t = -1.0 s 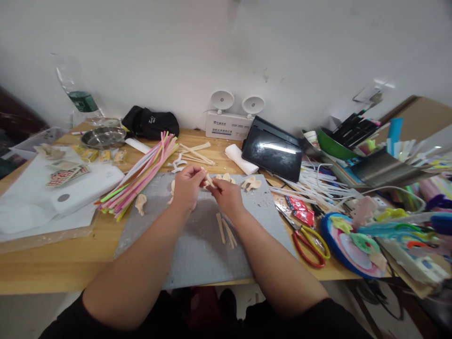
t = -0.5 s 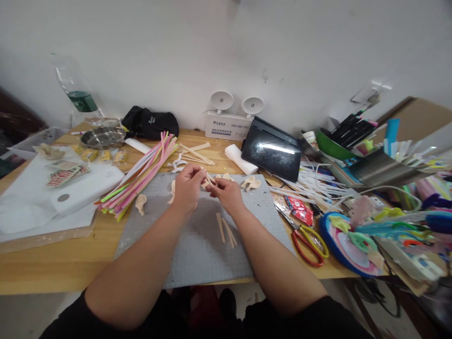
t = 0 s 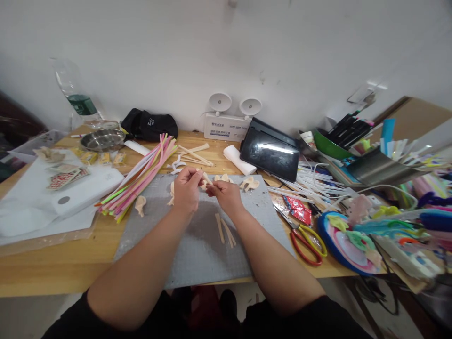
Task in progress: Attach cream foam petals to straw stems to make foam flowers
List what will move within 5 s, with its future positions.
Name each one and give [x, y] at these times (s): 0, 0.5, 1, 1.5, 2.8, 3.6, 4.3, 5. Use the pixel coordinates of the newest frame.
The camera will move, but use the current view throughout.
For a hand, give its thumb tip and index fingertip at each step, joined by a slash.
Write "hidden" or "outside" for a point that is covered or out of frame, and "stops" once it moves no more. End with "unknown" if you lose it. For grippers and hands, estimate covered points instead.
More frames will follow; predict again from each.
cream foam strip: [208, 180] [209, 196] [212, 232] stops
cream foam strip: hidden hidden [197, 158] [203, 187] [215, 181] [214, 181] [207, 205] [211, 241]
left hand: [201, 172]/[199, 176] [210, 184]/[206, 188] [219, 192]/[213, 201] [202, 170]/[199, 175] [216, 178]/[214, 180] [210, 175]/[207, 178] [213, 192]/[209, 195] [224, 238]/[218, 232]
right hand: [207, 184]/[206, 191] [211, 172]/[208, 172] [202, 156]/[202, 157] [208, 195]/[211, 197] [220, 184]/[216, 183] [218, 186]/[217, 180] [236, 175]/[230, 173] [226, 183]/[222, 180]

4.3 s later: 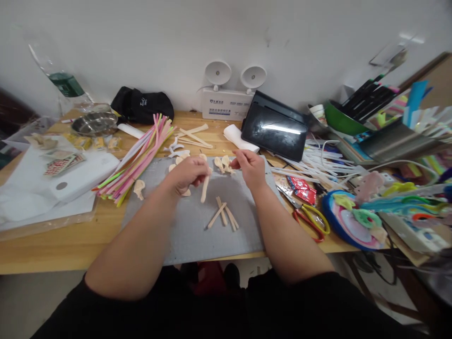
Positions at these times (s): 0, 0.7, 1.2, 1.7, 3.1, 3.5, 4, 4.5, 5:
cream foam strip: [205, 186] [212, 222] [209, 205] stops
cream foam strip: hidden hidden [192, 139] [187, 133] [201, 150] [216, 163] [219, 164] [215, 165] [212, 167]
cream foam strip: hidden hidden hidden [192, 122] [218, 173] hidden hidden hidden hidden
left hand: [210, 173]/[207, 176] [224, 218]/[218, 213] [223, 192]/[220, 194] [212, 168]/[213, 174] [213, 155]/[213, 163] [218, 160]/[215, 163] [222, 162]/[220, 167] [212, 156]/[211, 163] [209, 157]/[207, 163]
right hand: [235, 154]/[229, 154] [225, 164]/[221, 162] [208, 142]/[206, 142] [203, 136]/[202, 139] [215, 172]/[210, 172] [226, 166]/[220, 166] [224, 168]/[218, 169] [219, 170]/[219, 162] [220, 173]/[215, 170]

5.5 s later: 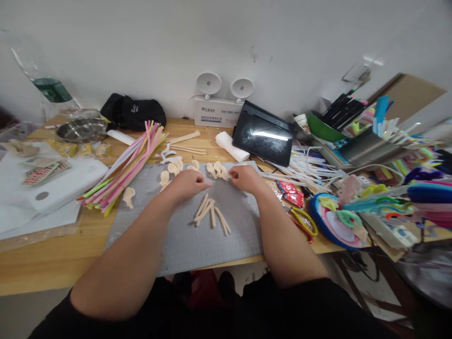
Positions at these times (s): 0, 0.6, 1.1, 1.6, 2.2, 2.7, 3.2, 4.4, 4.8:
cream foam strip: [201, 205] [201, 205] [201, 205] [201, 205] [201, 205] [201, 205] [205, 200] [212, 182] [211, 175]
cream foam strip: [232, 176] [233, 162] [212, 177] [212, 175] [208, 175] [214, 183] [223, 172] [216, 173] [218, 172]
left hand: [211, 187]/[202, 192] [208, 163]/[209, 168] [212, 170]/[211, 177] [210, 170]/[209, 174] [202, 164]/[202, 169] [211, 171]/[207, 176] [199, 202]/[199, 204] [218, 177]/[213, 179] [215, 180]/[210, 180]
right hand: [231, 178]/[229, 176] [228, 165]/[221, 168] [213, 180]/[217, 187] [213, 181]/[215, 185] [208, 178]/[213, 185] [211, 180]/[212, 184] [220, 170]/[225, 171] stops

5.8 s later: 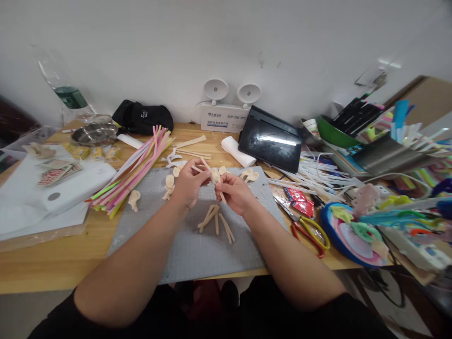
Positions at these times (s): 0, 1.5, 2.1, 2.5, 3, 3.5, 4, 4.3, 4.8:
cream foam strip: [206, 218] [206, 218] [206, 218] [203, 222] [221, 187] [221, 189] [223, 186] [225, 176] [226, 174]
cream foam strip: [206, 166] [221, 182] [225, 171] [206, 161] [204, 165] [207, 170] [220, 176] [216, 191] [213, 187]
cream foam strip: [220, 190] [228, 176] [228, 166] [209, 156] [201, 160] [204, 160] [223, 170] [218, 185] [220, 175]
left hand: [212, 173]/[207, 165] [222, 181]/[217, 183] [220, 180]/[217, 180] [209, 167]/[205, 170] [211, 168]/[204, 171] [213, 169]/[207, 172] [222, 183]/[218, 183] [223, 188]/[220, 189] [220, 184]/[215, 185]
right hand: [215, 184]/[222, 185] [243, 165]/[248, 169] [227, 175]/[229, 174] [209, 220]/[209, 220] [218, 188]/[224, 189] [219, 186]/[221, 186] [219, 183]/[224, 186] [222, 179]/[226, 181] [225, 177]/[224, 166]

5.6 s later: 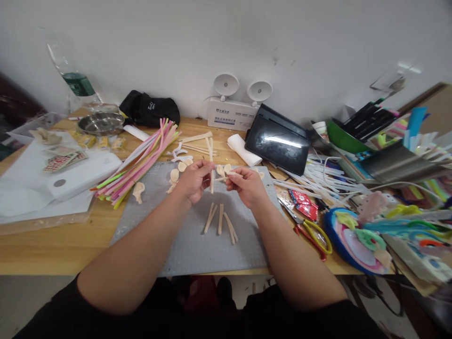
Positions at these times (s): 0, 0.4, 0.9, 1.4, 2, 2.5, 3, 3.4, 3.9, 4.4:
cream foam strip: [234, 174] [228, 176] [231, 170] [226, 172] [226, 173] [239, 162] [236, 166] [244, 167] [247, 166] [239, 166]
cream foam strip: [212, 165] [213, 165] [225, 161] [238, 161] [234, 162] [241, 157] [233, 171] [230, 163] [234, 174] [230, 173]
cream foam strip: [209, 153] [209, 154] [227, 150] [242, 153] [231, 153] [241, 151] [238, 157] [228, 155] [238, 166] [231, 164]
left hand: [217, 163]/[212, 168] [217, 164]/[213, 168] [227, 171]/[225, 169] [232, 177]/[226, 180] [234, 179]/[230, 187] [232, 177]/[229, 185] [234, 180]/[231, 187] [234, 177]/[229, 184] [235, 187]/[228, 192] [233, 182]/[230, 183]
right hand: [229, 175]/[230, 176] [226, 177]/[228, 177] [232, 172]/[234, 171] [232, 172]/[226, 176] [232, 171]/[220, 166] [234, 173]/[234, 174] [242, 167]/[240, 167] [236, 170]/[235, 175] [243, 166]/[246, 177] [241, 169]/[233, 166]

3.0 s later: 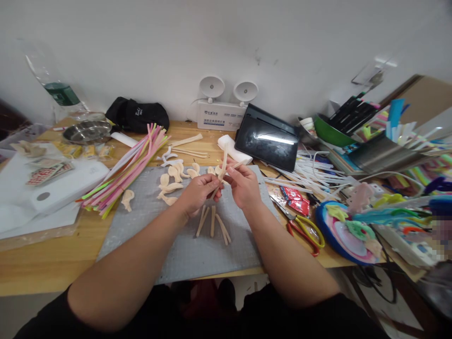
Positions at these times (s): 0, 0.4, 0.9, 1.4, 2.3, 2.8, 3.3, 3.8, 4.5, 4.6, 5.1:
cream foam strip: [223, 168] [231, 168] [234, 167] [226, 168] [224, 184] [217, 176] [218, 175] [220, 169] [205, 164] [205, 167] [207, 180]
cream foam strip: [221, 173] [218, 165] [221, 175] [219, 175] [215, 176] [212, 173] [209, 178] [215, 183] [197, 163] [197, 164] [201, 165]
cream foam strip: [225, 159] [215, 157] [225, 168] [219, 166] hidden hidden [204, 162] [212, 167] [190, 167] [190, 167] [195, 165]
left hand: [222, 182]/[220, 189] [222, 179]/[218, 186] [223, 189]/[217, 194] [222, 184]/[219, 185] [216, 177]/[212, 173] [213, 174]/[207, 175] [212, 172]/[206, 171] [219, 181]/[212, 183] [207, 171]/[203, 173] [205, 169]/[200, 171] [208, 172]/[204, 174]
right hand: [229, 168]/[228, 168] [224, 171]/[223, 176] [231, 168]/[235, 178] [228, 170]/[220, 168] [219, 176]/[222, 175] [218, 178]/[219, 177] [224, 174]/[225, 174] [220, 172]/[222, 172] [211, 181]/[210, 185] [212, 181]/[211, 185] [213, 181]/[213, 184]

